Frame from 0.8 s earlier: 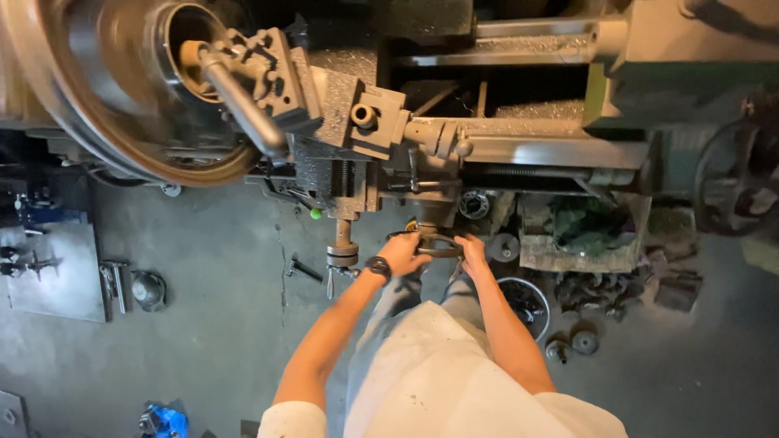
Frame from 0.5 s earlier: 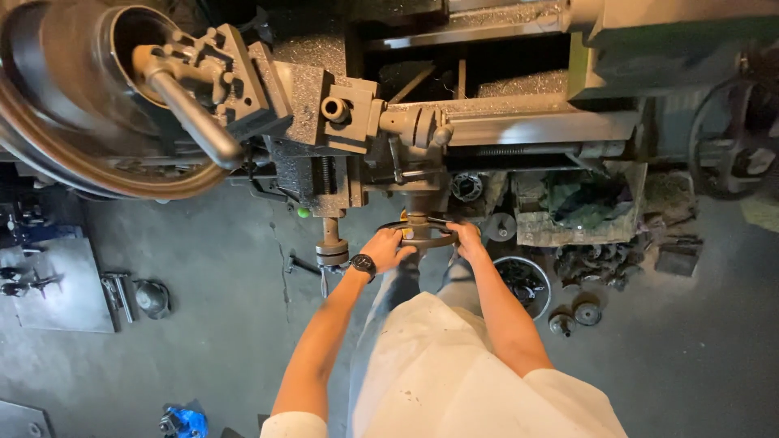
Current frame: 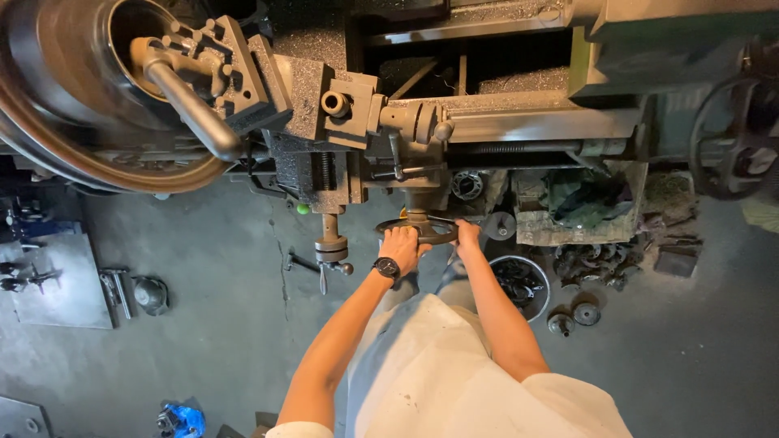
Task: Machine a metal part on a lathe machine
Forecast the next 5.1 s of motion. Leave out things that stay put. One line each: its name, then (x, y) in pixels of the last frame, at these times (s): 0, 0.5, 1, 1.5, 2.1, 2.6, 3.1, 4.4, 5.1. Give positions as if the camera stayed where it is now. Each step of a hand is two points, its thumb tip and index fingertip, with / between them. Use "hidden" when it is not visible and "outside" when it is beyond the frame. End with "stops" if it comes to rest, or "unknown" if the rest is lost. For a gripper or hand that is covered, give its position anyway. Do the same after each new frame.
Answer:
lathe carriage handwheel: (417, 230) (421, 229) (421, 227) (424, 228) (423, 224) (426, 226) (427, 226) (452, 242) (452, 242)
left hand: (430, 248)/(410, 240) (432, 235)/(427, 238) (421, 245)/(407, 223) (423, 244)/(403, 235) (444, 238)/(422, 226) (453, 235)/(437, 224) (445, 244)/(432, 229) (146, 182)/(155, 182) (218, 280)/(233, 289)
right hand: (453, 218)/(462, 224) (439, 221)/(455, 220) (447, 220)/(455, 216) (447, 214)/(456, 218) (443, 217)/(457, 217) (450, 220)/(455, 219) (450, 215)/(458, 216) (520, 305)/(523, 312) (481, 284)/(492, 284)

